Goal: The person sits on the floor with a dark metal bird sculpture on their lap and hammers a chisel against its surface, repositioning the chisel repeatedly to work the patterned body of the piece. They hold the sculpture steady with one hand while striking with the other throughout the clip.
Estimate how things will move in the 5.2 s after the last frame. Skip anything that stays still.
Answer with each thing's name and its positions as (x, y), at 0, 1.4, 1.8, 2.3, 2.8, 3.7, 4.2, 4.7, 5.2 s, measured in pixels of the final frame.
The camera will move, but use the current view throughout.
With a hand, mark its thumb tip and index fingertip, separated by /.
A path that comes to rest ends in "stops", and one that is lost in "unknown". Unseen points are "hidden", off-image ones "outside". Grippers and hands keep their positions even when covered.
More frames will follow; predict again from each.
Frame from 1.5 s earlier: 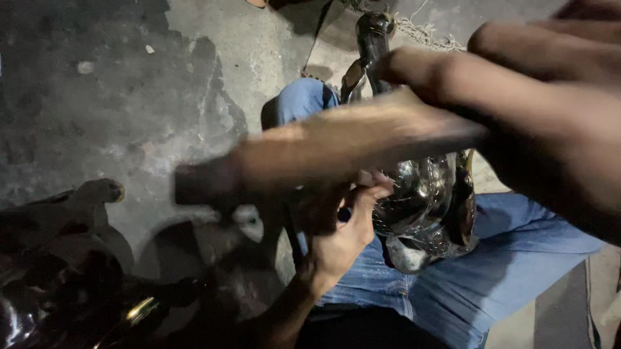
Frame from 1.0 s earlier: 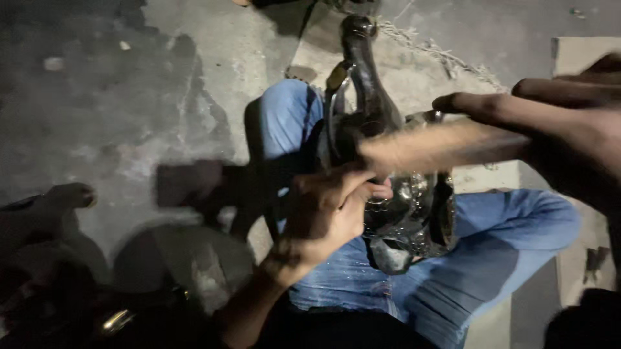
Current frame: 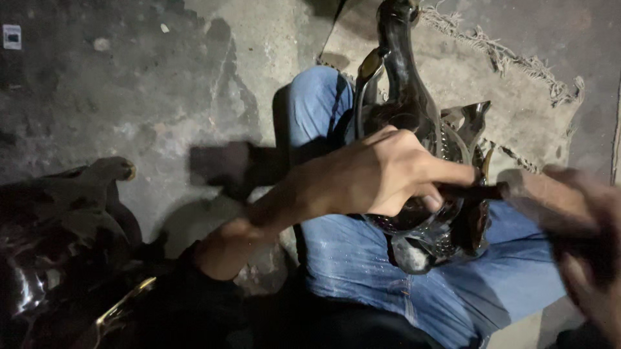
wooden striking stick: (558, 204) (580, 251) (593, 237) (598, 181) (587, 188) outside (589, 206) outside outside
metal chisel: (466, 192) (484, 201) (476, 186) (461, 172) (452, 171) (465, 195) (403, 144) (321, 118) (342, 160)
left hand: (419, 185)/(471, 179) (456, 205)/(518, 187) (419, 183)/(490, 167) (425, 162)/(462, 152) (404, 182)/(448, 160) (420, 194)/(471, 182) (407, 164)/(420, 158) (347, 141)/(338, 129) (370, 175)/(360, 168)
right hand: (554, 215)/(546, 201) (542, 251)/(577, 234) (551, 243)/(579, 228) (566, 192)/(571, 165) (569, 214)/(609, 148) (544, 228)/(575, 200) (558, 220)/(594, 206) (582, 196)/(600, 203) (582, 194)/outside

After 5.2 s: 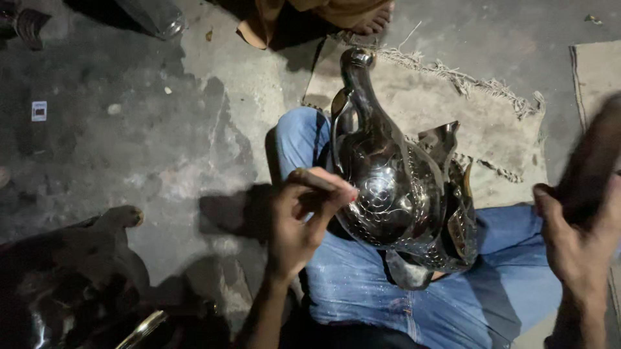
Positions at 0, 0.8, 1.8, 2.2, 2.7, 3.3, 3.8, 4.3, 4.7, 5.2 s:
wooden striking stick: (592, 165) (453, 134) (503, 176) (568, 218) (505, 269) (505, 269) (505, 269) (505, 269) (492, 259) (489, 234)
metal chisel: (322, 183) (364, 194) (417, 178) (360, 150) (315, 173) (312, 196) (307, 198) (321, 175) (392, 155) (449, 144)
left hand: (347, 194)/(339, 188) (387, 202)/(368, 184) (411, 190)/(418, 171) (375, 163)/(376, 158) (338, 188)/(331, 178) (334, 213)/(321, 198) (331, 213)/(319, 197) (345, 189)/(336, 177) (390, 177)/(401, 162) (427, 163)/(455, 128)
right hand: (543, 193)/(583, 176) (493, 153)/(475, 95) (539, 215)/(526, 143) (532, 253)/(573, 246) (422, 321)/(427, 283) (398, 310)/(402, 285) (402, 303)/(404, 286) (447, 281)/(443, 275) (492, 266)/(513, 239) (482, 252)/(504, 231)

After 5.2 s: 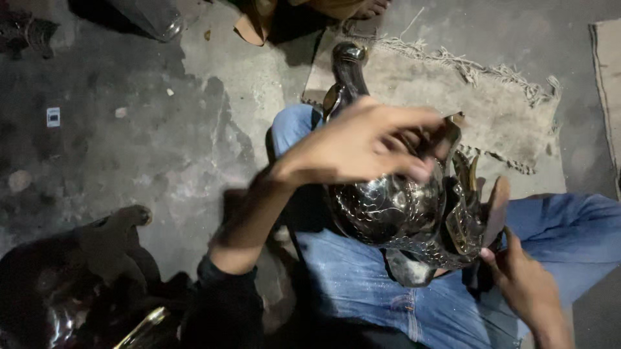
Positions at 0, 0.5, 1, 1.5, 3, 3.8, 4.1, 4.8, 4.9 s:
wooden striking stick: (493, 231) (495, 225) (513, 208) (559, 178) (438, 126) (384, 156) (381, 146) (500, 132) (557, 117)
metal chisel: (439, 145) (435, 180) (442, 191) (443, 191) (361, 190) hidden hidden (401, 168) (379, 138)
left hand: (417, 165)/(445, 129) (409, 185)/(452, 165) (425, 195)/(450, 193) (418, 184)/(455, 180) (378, 201)/(375, 202) (356, 201)/(363, 192) (370, 190)/(382, 188) (400, 177)/(402, 166) (392, 154)/(394, 143)
right hand: (486, 249)/(509, 227) (514, 214)/(505, 213) (506, 194)/(506, 207) (501, 195)/(572, 157) (484, 137)/(454, 81) (470, 136)/(392, 124) (483, 137)/(414, 115) (514, 168)/(511, 108) (518, 174)/(540, 125)

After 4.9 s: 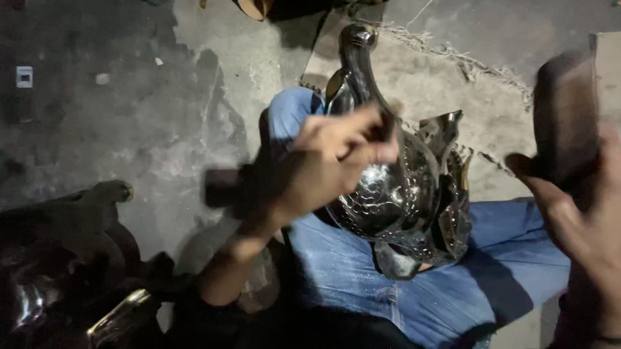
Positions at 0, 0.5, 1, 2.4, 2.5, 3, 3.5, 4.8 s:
wooden striking stick: (565, 121) (536, 171) (519, 161) (445, 113) (506, 73) (478, 81) (453, 104) (566, 176)
metal chisel: (384, 128) (434, 154) (445, 170) (400, 151) (399, 149) (361, 171) (356, 182) (430, 129)
left hand: (396, 145)/(399, 134) (409, 174)/(437, 139) (413, 174)/(448, 149) (385, 167)/(395, 136) (381, 168)/(390, 139) (371, 176)/(374, 168) (379, 182)/(369, 177) (419, 159)/(444, 127)
right hand: (517, 176)/(545, 128) (493, 195)/(520, 190) (522, 178)/(521, 170) (502, 138)/(491, 82) (500, 137)/(481, 81) (495, 138)/(486, 79) (526, 111)/(489, 39) (507, 195)/(535, 180)

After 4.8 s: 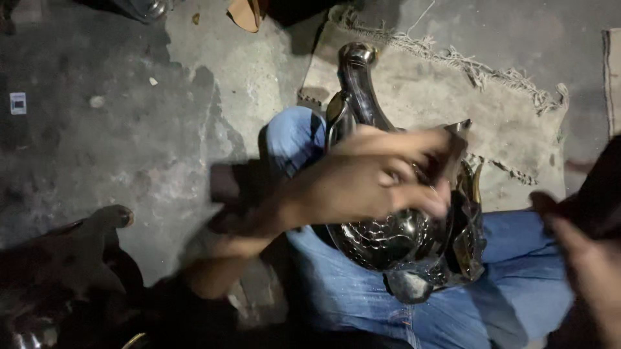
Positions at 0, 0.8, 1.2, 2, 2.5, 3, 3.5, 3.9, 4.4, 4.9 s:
wooden striking stick: (597, 199) (547, 266) (534, 229) (524, 148) (467, 120) (374, 139) (349, 149) (583, 157) (574, 182) (589, 226)
metal chisel: (448, 165) (465, 226) (461, 213) (449, 180) (405, 169) (371, 191) (360, 214) (355, 148) (454, 183) (457, 195)
left hand: (437, 198)/(464, 162) (440, 229)/(496, 219) (424, 221)/(484, 204) (428, 192)/(454, 169) (395, 185)/(398, 173) (375, 199)/(380, 202) (375, 223)/(379, 215) (372, 179)/(369, 153) (423, 196)/(461, 168) (436, 208)/(468, 177)
right hand: (529, 218)/(561, 201) (521, 243)/(556, 246) (508, 236)/(557, 215) (521, 192)/(541, 119) (508, 146)/(462, 67) (489, 125)/(415, 94) (495, 150)/(409, 102) (524, 199)/(584, 150) (530, 220)/(587, 195) (552, 236)/(564, 206)

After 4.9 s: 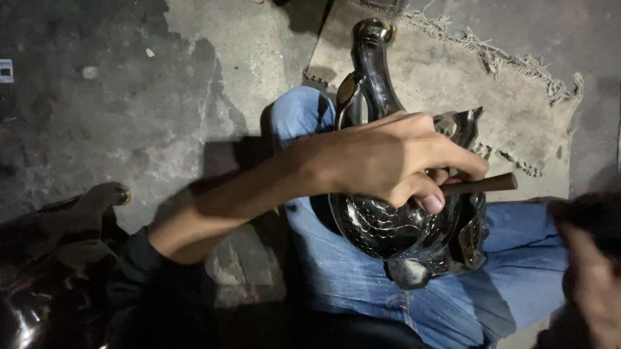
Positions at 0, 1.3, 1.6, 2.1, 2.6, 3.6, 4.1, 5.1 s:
wooden striking stick: (594, 221) (554, 223) (548, 239) (589, 206) outside (436, 81) (559, 125) (569, 159)
metal chisel: (471, 186) (469, 196) (470, 200) (462, 180) (443, 158) (382, 148) (414, 146) (452, 169)
left hand: (448, 199)/(484, 169) (440, 199)/(468, 203) (444, 199)/(478, 210) (437, 180)/(482, 166) (411, 166)/(445, 148) (383, 168)/(381, 161) (406, 170)/(408, 154) (423, 187)/(456, 159)
right hand: (556, 229)/(571, 200) (511, 246)/(559, 232) (529, 239)/(602, 228) (527, 208)/(565, 184) (554, 156)/(587, 106) (501, 117)/(422, 56) (531, 156)/(560, 115) (526, 188)/(543, 156)

